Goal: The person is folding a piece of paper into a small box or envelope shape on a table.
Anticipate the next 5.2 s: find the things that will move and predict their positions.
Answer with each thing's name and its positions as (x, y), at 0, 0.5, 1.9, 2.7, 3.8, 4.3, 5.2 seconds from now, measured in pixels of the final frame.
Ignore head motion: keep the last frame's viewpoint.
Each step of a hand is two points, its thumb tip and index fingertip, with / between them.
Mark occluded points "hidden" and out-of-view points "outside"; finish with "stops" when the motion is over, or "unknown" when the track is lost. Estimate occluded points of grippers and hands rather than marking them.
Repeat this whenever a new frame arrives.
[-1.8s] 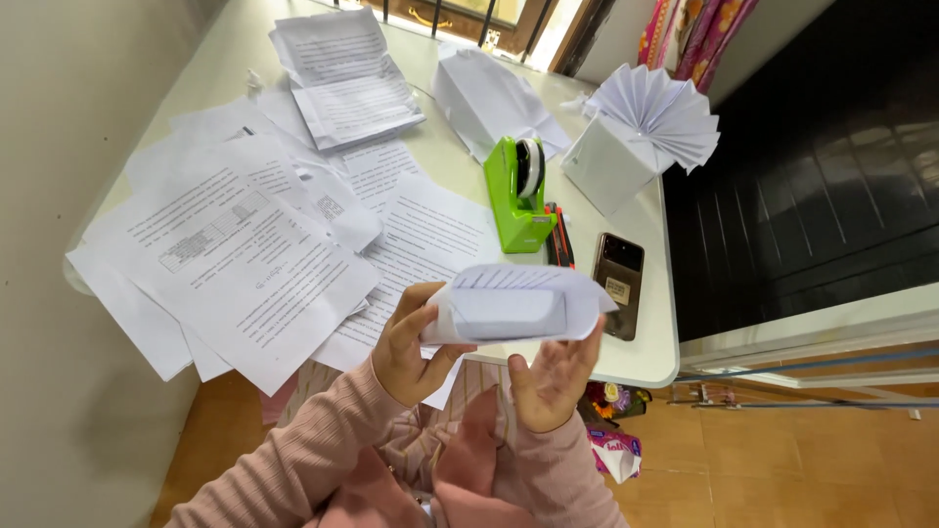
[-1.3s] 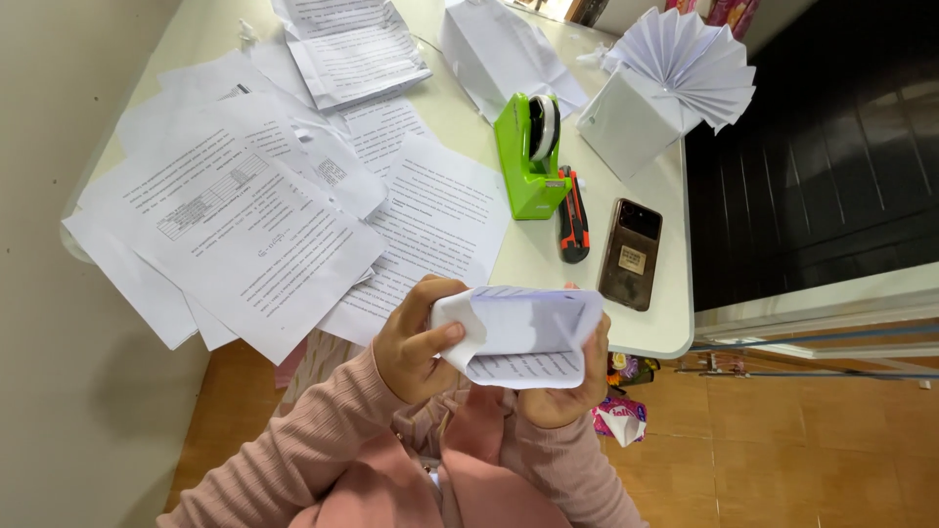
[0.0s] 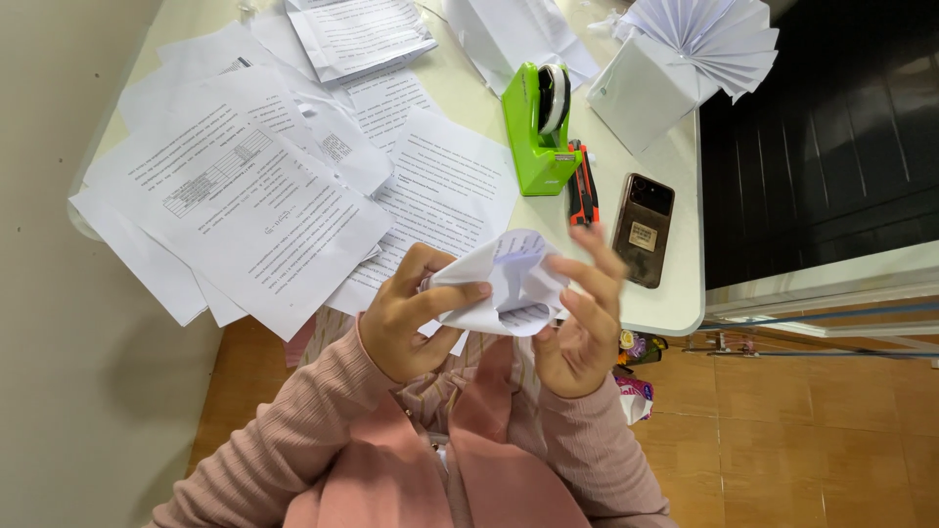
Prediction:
small box wrapped in white paper: (499, 286) (493, 281) (493, 299) (492, 276) (438, 258) (459, 276) (466, 268)
left hand: (470, 307)/(486, 292) (457, 298)/(491, 287) (460, 312)/(477, 305) (466, 285)/(460, 295) (382, 194)/(369, 197) (457, 317)/(438, 311) (425, 256)/(445, 247)
right hand: (546, 330)/(563, 288) (518, 330)/(495, 332) (545, 319)/(528, 296) (546, 264)/(534, 285) (568, 290)/(534, 265) (507, 293)/(504, 298) (489, 256)/(519, 225)

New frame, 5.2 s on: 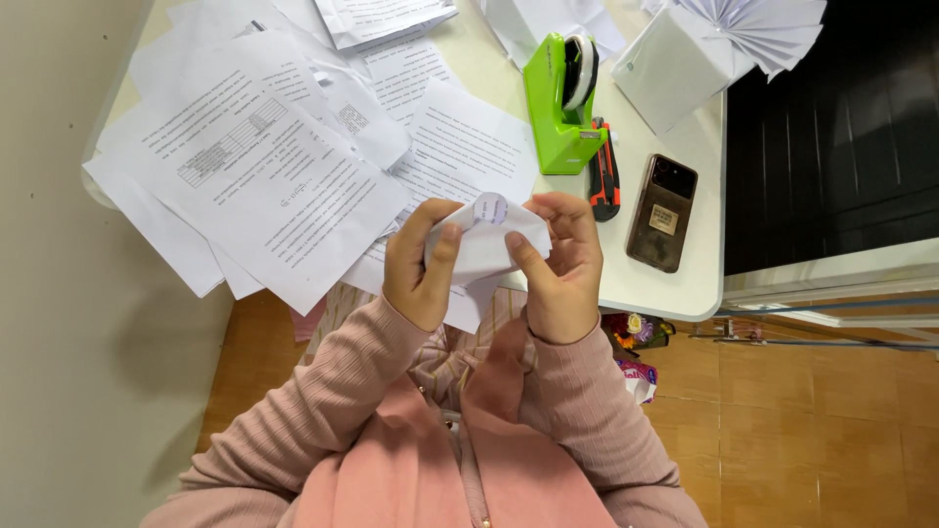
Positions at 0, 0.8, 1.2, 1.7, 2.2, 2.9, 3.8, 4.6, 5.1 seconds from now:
small box wrapped in white paper: (487, 242) (487, 238) (490, 241) (489, 243) (487, 243) (485, 243) (500, 255) (531, 298) (526, 280)
left hand: (447, 228)/(467, 220) (472, 222)/(479, 210) (469, 221)/(476, 213) (471, 220)/(478, 212) (469, 214)/(480, 205) (485, 252)/(479, 217) (490, 274)/(487, 272) (524, 282)/(520, 288) (514, 258)/(526, 237)
right hand: (511, 230)/(542, 200) (519, 231)/(527, 213) (528, 218)/(524, 205) (515, 245)/(518, 226) (514, 223)/(511, 211) (519, 221)/(512, 213) (522, 272)/(516, 252) (578, 260)/(562, 239) (579, 247)/(551, 235)

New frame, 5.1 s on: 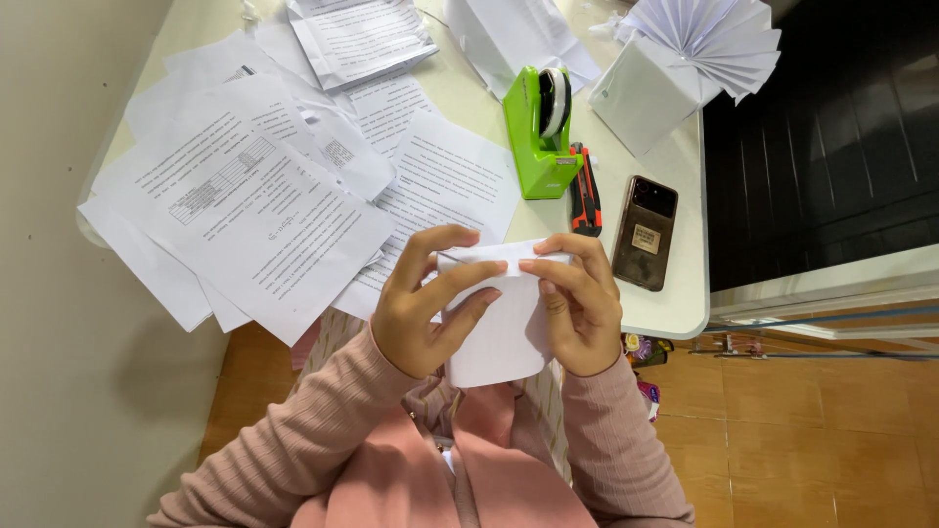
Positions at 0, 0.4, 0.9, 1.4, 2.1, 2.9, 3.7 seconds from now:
small box wrapped in white paper: (502, 308) (497, 291) (493, 266) (495, 250) (486, 254) (484, 255) (502, 257)
small piece of clear tape: hidden hidden hidden hidden (580, 167) (571, 199) hidden
left hand: (489, 286)/(498, 266) (485, 288)/(500, 269) (479, 273)/(486, 268) (483, 256)/(485, 258) (476, 263)/(476, 267) (473, 257)/(474, 245) (499, 283)/(493, 266)
right hand: (553, 274)/(525, 263) (547, 274)/(521, 267) (602, 240)/(644, 191) (563, 143)/(563, 155) (580, 167)/(581, 183) (575, 204)/(576, 218) (506, 261)/(524, 302)

